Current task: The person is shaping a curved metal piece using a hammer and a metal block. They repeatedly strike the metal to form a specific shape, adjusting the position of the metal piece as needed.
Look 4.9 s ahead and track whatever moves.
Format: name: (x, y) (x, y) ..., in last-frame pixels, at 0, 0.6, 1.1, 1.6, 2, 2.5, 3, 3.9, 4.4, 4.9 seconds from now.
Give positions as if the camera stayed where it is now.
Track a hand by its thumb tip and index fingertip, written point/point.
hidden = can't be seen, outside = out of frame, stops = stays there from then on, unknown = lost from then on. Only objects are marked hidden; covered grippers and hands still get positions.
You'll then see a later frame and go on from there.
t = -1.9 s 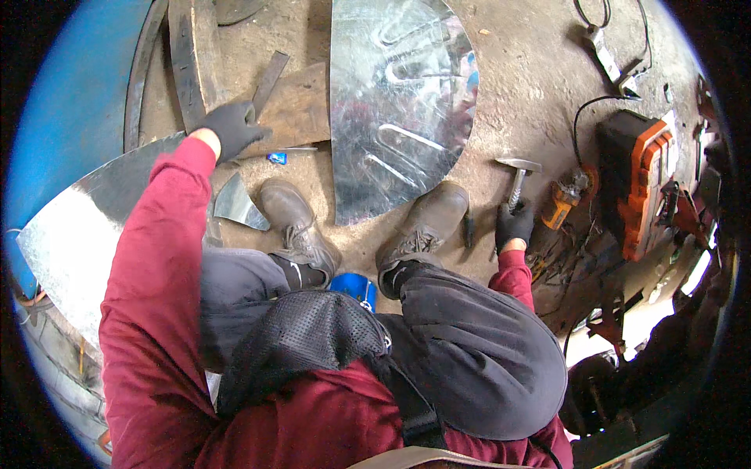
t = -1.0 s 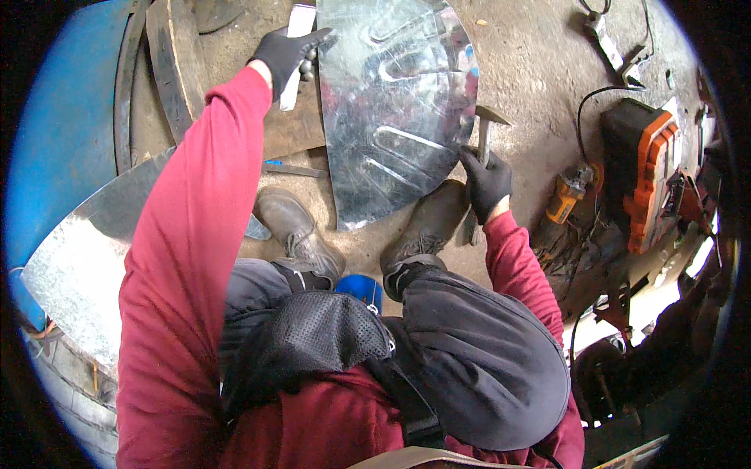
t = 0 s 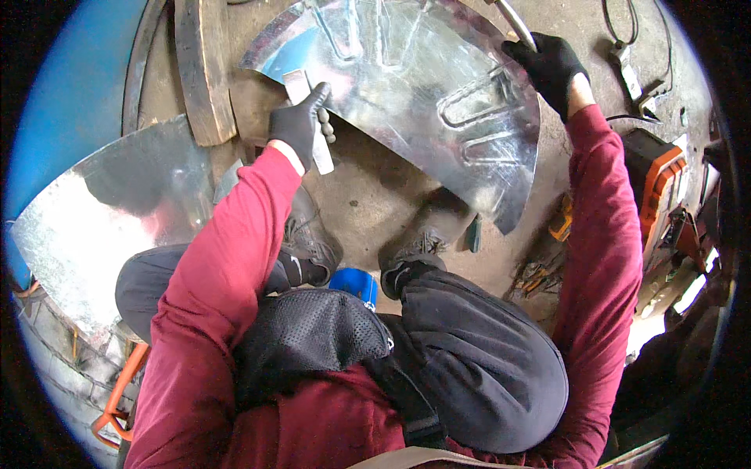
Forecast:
semicircular embossed metal sheet: (417, 88) (413, 93) (377, 106) (384, 114) stops
steel-handled hammer: (523, 33) (539, 113) (474, 157) (484, 167) (506, 167) (547, 269) (589, 416) (486, 176) (471, 168) (473, 173)
flat steel block: (310, 120) (319, 129) (264, 76) (300, 64) (340, 44) (212, 88) (261, 60) (334, 31) (357, 34) (347, 49)
left hand: (326, 85)/(322, 101) (337, 95)/(331, 115) (291, 55)/(280, 61) (323, 41)/(322, 46) (353, 38)/(356, 29) (222, 34)/(227, 19) (80, 208)/(83, 178) (349, 27)/(362, 16) (365, 54)/(369, 38) (353, 64)/(357, 53)
right hand: (505, 43)/(517, 49) (521, 104)/(524, 107) (456, 155)/(457, 155) (463, 169)/(463, 164) (493, 168)/(494, 164) (538, 274)/(546, 256) (572, 416)/(583, 404) (488, 214)/(502, 168) (471, 204)/(484, 165) (473, 209)/(484, 175)

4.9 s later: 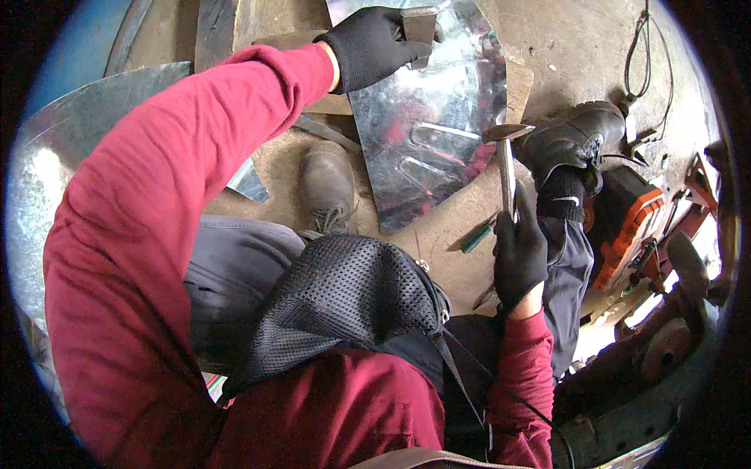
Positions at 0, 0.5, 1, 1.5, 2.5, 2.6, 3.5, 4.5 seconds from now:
steel-handled hammer: (508, 185) (506, 183) (509, 182) (515, 184) (509, 133) (529, 127) (521, 161) (519, 144)
flat steel block: (419, 35) (417, 35) (412, 40) (419, 42) (451, 64) (438, 54) (408, 29) (424, 45)
left hand: (422, 52)/(420, 41) (419, 49)/(422, 42) (396, 56)/(411, 47) (412, 56)/(411, 46) (440, 71)/(442, 58) (434, 68)/(430, 53) (424, 42)/(404, 46) (427, 58)/(410, 52)
right hand: (505, 218)/(516, 188) (505, 219)/(518, 188) (504, 221)/(517, 187) (514, 220)/(530, 184) (512, 196)/(545, 148) (511, 191)/(541, 138) (516, 196)/(529, 166) (517, 190)/(535, 148)

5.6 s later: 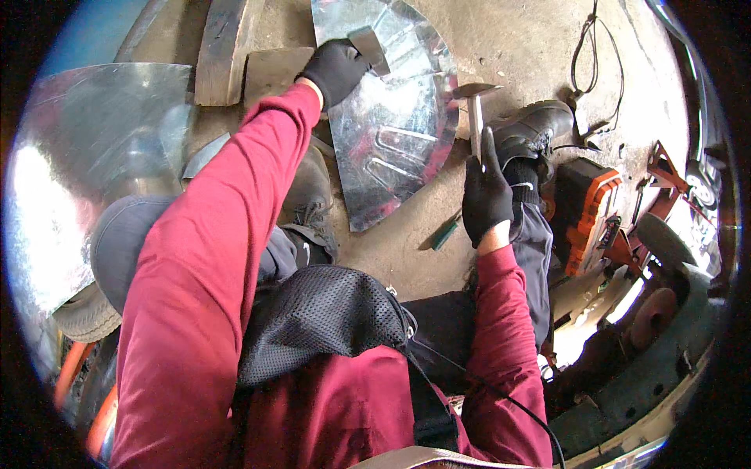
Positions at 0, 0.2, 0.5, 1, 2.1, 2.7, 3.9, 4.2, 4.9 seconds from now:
steel-handled hammer: (478, 131) (470, 138) (470, 137) (484, 113) (495, 115) (487, 112) (659, 160) (561, 169) (531, 137)
flat steel block: (371, 50) (372, 49) (375, 57) (397, 61) (386, 64) (396, 67) (396, 56) (385, 59) (411, 62)
left hand: (380, 61)/(368, 64) (379, 57)/(368, 59) (384, 64)/(374, 64) (394, 72)/(389, 66) (388, 72)/(381, 70) (403, 71)/(399, 65) (394, 67)/(387, 64) (389, 63)/(371, 69) (413, 70)/(399, 68)
right hand: (476, 163)/(491, 128) (468, 167)/(479, 137) (468, 167)/(479, 137) (481, 155)/(495, 115) (494, 161)/(513, 117) (483, 165)/(504, 115) (601, 203)/(623, 165) (550, 215)/(566, 183) (529, 196)/(552, 151)

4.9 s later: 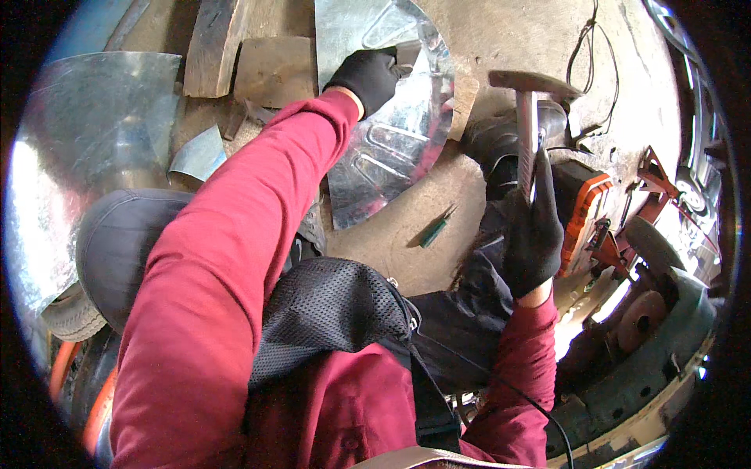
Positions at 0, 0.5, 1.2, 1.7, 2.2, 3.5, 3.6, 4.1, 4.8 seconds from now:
semicircular embossed metal sheet: (388, 108) (388, 108) (388, 108) (388, 108) (388, 108) (357, 130) (358, 127) (363, 123) (365, 121)
steel-handled hammer: (527, 138) (503, 110) (493, 101) (479, 113) (483, 133) (449, 135) (457, 130) (478, 131) (508, 243)
flat steel block: (406, 57) (407, 66) (408, 62) (436, 75) (326, 34) (301, 150) (308, 151) (286, 113) (310, 97)
left hand: (408, 66)/(394, 63) (408, 75)/(409, 69) (404, 69)/(404, 65) (426, 76)/(419, 68) (321, 32)/(313, 28) (309, 146)/(310, 144) (312, 145)/(313, 145) (290, 113)/(290, 117) (308, 94)/(307, 92)
right hand: (522, 197)/(548, 153) (497, 171)/(510, 125) (489, 169)/(509, 117) (478, 166)/(489, 126) (469, 153)/(478, 162) (428, 145)/(435, 152) (432, 146)/(440, 154) (455, 148)/(467, 160) (474, 265)/(477, 271)

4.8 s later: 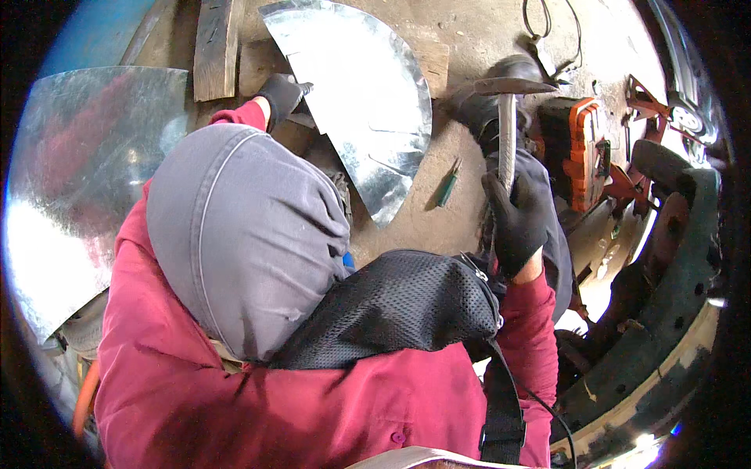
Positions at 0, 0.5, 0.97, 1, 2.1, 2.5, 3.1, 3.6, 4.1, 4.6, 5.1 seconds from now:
steel-handled hammer: (507, 147) (455, 160) (466, 172) (468, 170) (485, 156) (501, 144) (500, 114) (476, 86) (469, 62) (518, 45) (465, 81)
flat steel block: (310, 91) (305, 98) (289, 42) (294, 31) (365, 48) (359, 43) (369, 44) (356, 46) (375, 47) (383, 49) (354, 48)
left hand: (308, 88)/(306, 89) (306, 93)/(304, 96) (298, 27)/(287, 37) (303, 15)/(291, 24) (366, 56)/(358, 56) (362, 51)/(355, 50) (369, 55)/(363, 52) (359, 57)/(350, 55) (376, 57)/(367, 57) (380, 59)/(373, 54) (367, 55)/(352, 62)
right hand: (484, 173)/(490, 184) (446, 193)/(450, 201) (461, 204)/(461, 206) (464, 204)/(464, 206) (481, 189)/(479, 193) (499, 178)/(500, 176) (499, 151)/(499, 141) (489, 126)/(491, 103) (478, 110)/(485, 73) (494, 93)/(497, 53) (463, 115)/(469, 92)

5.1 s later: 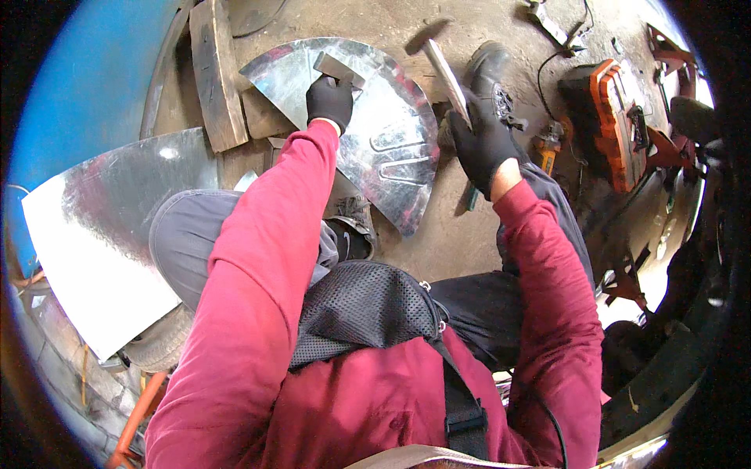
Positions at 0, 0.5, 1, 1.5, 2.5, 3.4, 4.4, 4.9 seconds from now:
steel-handled hammer: (448, 80) (468, 105) (465, 97) (454, 92) (408, 53) (418, 63) (444, 164) (443, 170)
flat steel block: (339, 70) (338, 64) (348, 64) (352, 66) (356, 68) (355, 70) (271, 36) (295, 143)
left hand: (353, 74)/(343, 84) (348, 69)/(344, 69) (355, 72)/(350, 72) (358, 73)/(353, 75) (367, 75)/(361, 81) (364, 74)/(358, 80) (276, 20)/(279, 21) (292, 137)/(301, 141)
right hand: (454, 117)/(457, 90) (472, 138)/(472, 125) (472, 129)/(470, 116) (464, 129)/(466, 105) (438, 111)/(423, 64) (446, 112)/(439, 67) (439, 196)/(447, 189) (428, 197)/(431, 191)

